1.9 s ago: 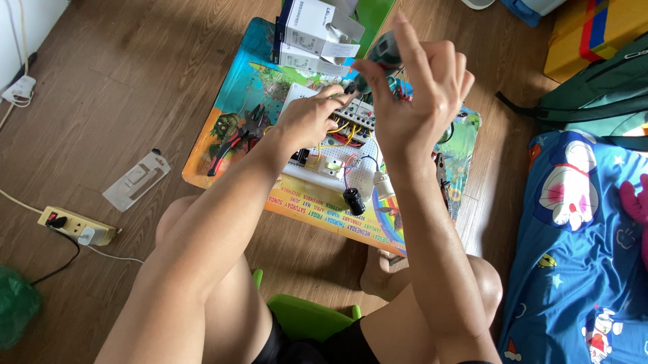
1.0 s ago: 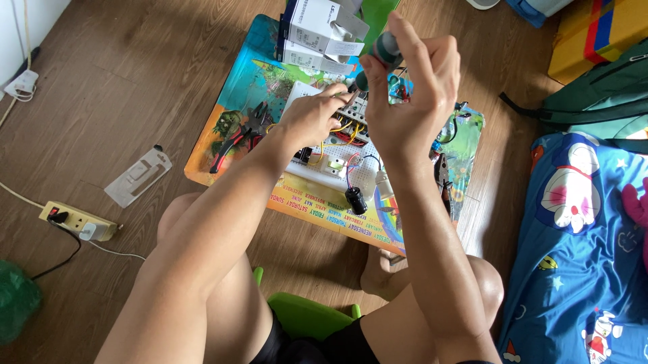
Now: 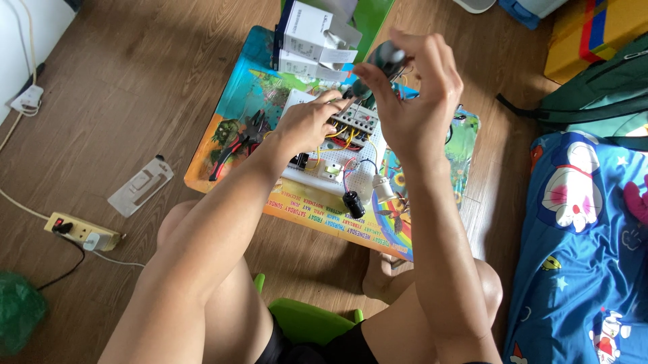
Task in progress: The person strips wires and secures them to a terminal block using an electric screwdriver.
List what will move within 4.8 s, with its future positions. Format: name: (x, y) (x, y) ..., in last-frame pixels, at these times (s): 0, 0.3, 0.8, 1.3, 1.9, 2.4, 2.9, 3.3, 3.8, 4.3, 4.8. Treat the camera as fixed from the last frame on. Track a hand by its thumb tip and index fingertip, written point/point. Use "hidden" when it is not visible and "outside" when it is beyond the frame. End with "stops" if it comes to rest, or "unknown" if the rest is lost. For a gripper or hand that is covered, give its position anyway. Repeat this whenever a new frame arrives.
left hand: (328, 127)/(346, 104) (325, 127)/(342, 104) (330, 124)/(346, 103) (326, 126)/(339, 109) (325, 127)/(338, 110) (325, 126)/(342, 108) (326, 126)/(339, 108) (324, 128)/(336, 112) (325, 125)/(338, 109) stops
right hand: (351, 62)/(387, 39) (373, 79)/(375, 36) (383, 48)/(394, 26) (373, 78)/(361, 34) (362, 55)/(382, 25) (366, 77)/(372, 44) (366, 60)/(389, 22) (369, 78)/(375, 38) (371, 65)/(391, 28) (371, 69)/(385, 33) (369, 65)/(391, 25)

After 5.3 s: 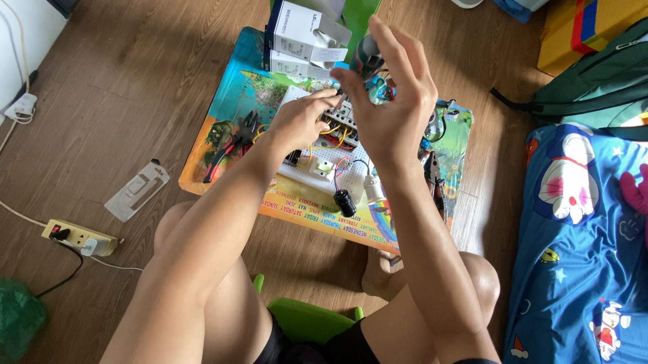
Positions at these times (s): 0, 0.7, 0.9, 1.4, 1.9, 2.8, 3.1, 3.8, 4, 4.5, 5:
left hand: (319, 125)/(336, 102) (318, 117)/(318, 126) (321, 126)/(320, 121) stops
right hand: (329, 70)/(371, 21) (357, 57)/(397, 10) (357, 56)/(398, 9) (355, 57)/(395, 12) (332, 67)/(375, 35) (357, 49)/(382, 15) (374, 60)/(385, 13) (364, 63)/(354, 26) (336, 62)/(351, 33) (363, 66)/(357, 21) (345, 60)/(363, 23)

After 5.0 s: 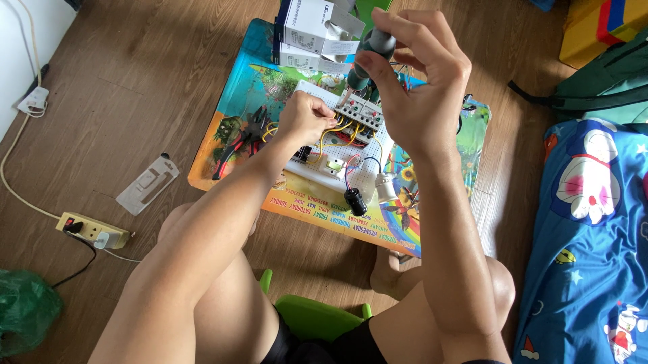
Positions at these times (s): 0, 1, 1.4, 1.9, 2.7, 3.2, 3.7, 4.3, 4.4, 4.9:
left hand: (334, 123)/(331, 118) (332, 123)/(333, 118) (331, 124)/(332, 117) (331, 124)/(329, 100) (329, 123)/(330, 111) (328, 120)/(328, 106) (332, 121)/(325, 110) (333, 120)/(325, 114) (333, 120)/(325, 113) (329, 125)/(330, 118)
right hand: (353, 57)/(373, 17) (367, 62)/(371, 15) (345, 58)/(370, 24) (363, 56)/(378, 23) (353, 67)/(369, 22) (370, 62)/(370, 17) (372, 56)/(381, 9) (372, 64)/(372, 17) (383, 67)/(373, 18) (372, 52)/(380, 15)

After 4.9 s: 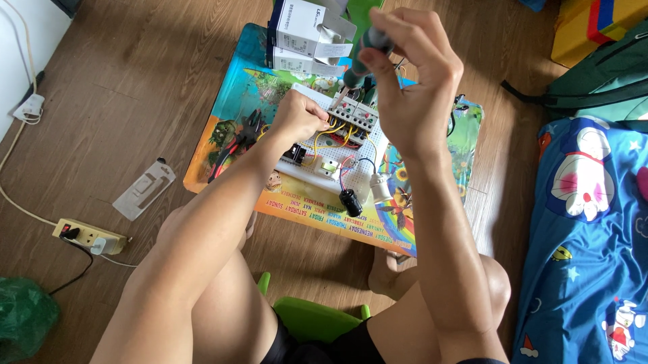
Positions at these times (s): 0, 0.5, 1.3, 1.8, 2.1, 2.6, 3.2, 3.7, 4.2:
left hand: (325, 126)/(326, 119) (323, 127)/(325, 118) (324, 127)/(326, 119) (325, 126)/(325, 121) (324, 127)/(325, 121) (325, 127)/(325, 121) (325, 127)/(326, 121) (325, 128)/(327, 122) (325, 126)/(320, 106)
right hand: (364, 53)/(371, 17) (336, 66)/(354, 31) (345, 63)/(362, 28) (335, 71)/(361, 35) (369, 66)/(374, 23) (348, 58)/(366, 25) (342, 61)/(366, 19) (368, 60)/(360, 21) (361, 61)/(372, 20)

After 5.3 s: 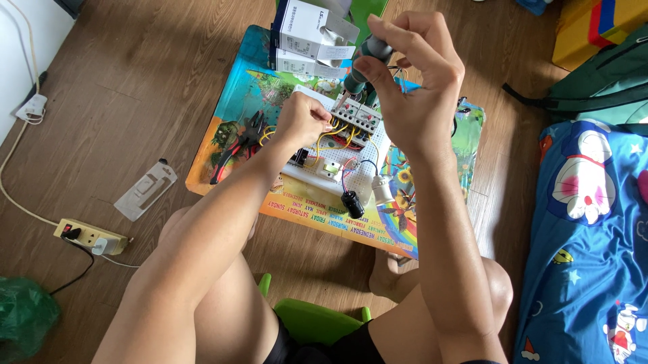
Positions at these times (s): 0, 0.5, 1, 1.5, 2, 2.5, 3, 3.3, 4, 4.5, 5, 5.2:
left hand: (327, 127)/(328, 120) (328, 127)/(322, 113) (330, 127)/(322, 117) (329, 126)/(322, 111) (327, 126)/(321, 111) (325, 127)/(327, 109) (329, 125)/(324, 108) (328, 126)/(325, 109) (328, 126)/(326, 115) (327, 124)/(326, 111) (328, 123)/(328, 108) (327, 123)/(329, 107)
right hand: (354, 64)/(368, 26) (360, 64)/(374, 19) (356, 61)/(358, 18) (353, 58)/(378, 9) (336, 65)/(360, 35) (367, 68)/(362, 26) (369, 68)/(365, 31) (353, 60)/(374, 36) (370, 61)/(369, 22) (373, 64)/(373, 26) (356, 61)/(374, 38) (371, 65)/(372, 28)

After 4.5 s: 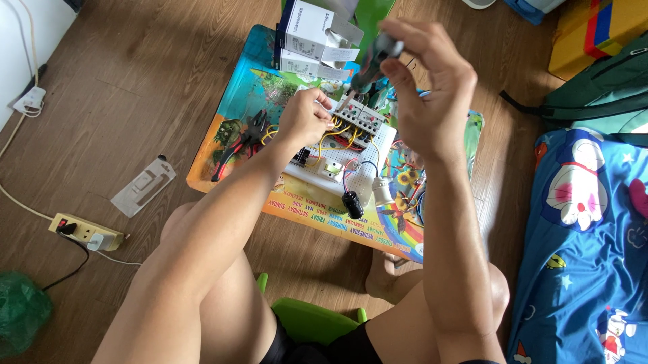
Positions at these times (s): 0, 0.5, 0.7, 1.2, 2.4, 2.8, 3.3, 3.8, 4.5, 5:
right hand: (380, 64)/(381, 26) (362, 60)/(382, 38) (377, 64)/(381, 27) (360, 62)/(378, 30) (373, 60)/(378, 24) (379, 68)/(372, 24) (364, 68)/(364, 30) (365, 63)/(380, 33) (374, 69)/(374, 28) (369, 68)/(373, 26)

